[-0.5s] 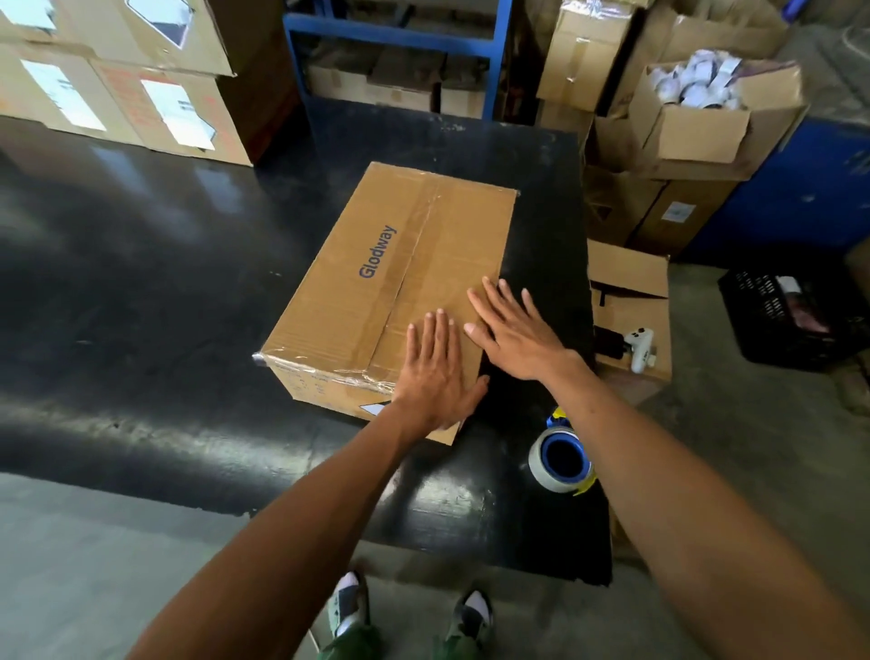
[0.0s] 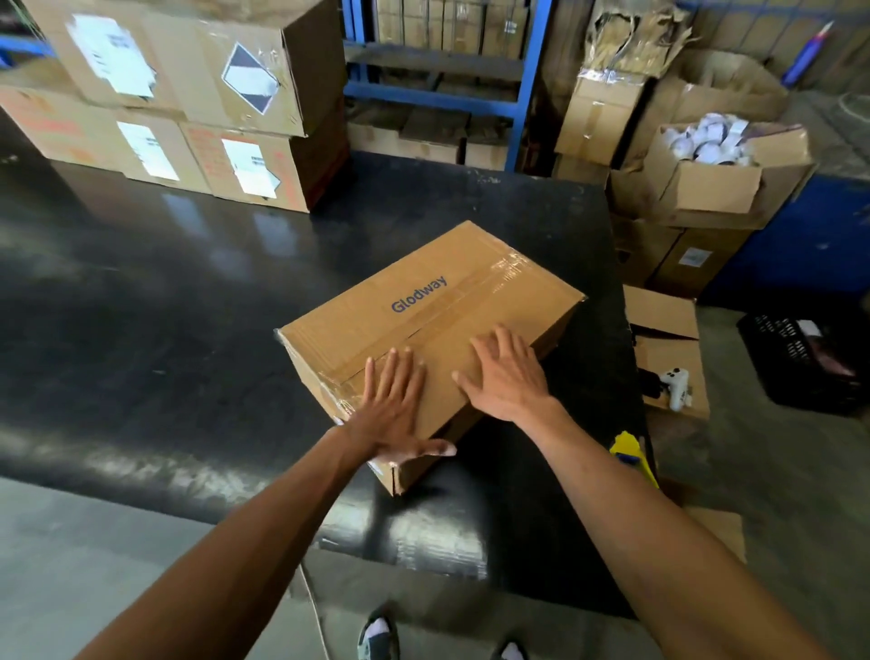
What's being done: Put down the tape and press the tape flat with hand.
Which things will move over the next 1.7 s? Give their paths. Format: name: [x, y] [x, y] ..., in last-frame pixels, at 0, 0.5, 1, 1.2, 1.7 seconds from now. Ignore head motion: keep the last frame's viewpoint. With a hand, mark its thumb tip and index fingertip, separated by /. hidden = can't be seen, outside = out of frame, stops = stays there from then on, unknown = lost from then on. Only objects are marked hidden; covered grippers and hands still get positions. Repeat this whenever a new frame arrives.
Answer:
brown Glodway cardboard box: [428, 331] [442, 348] [450, 337] stops
left hand: [454, 446]/[422, 360] [372, 431]/[394, 349] [402, 397]/[407, 328] stops
right hand: [454, 374]/[477, 340] [439, 370]/[471, 352] [486, 378]/[521, 351] stops

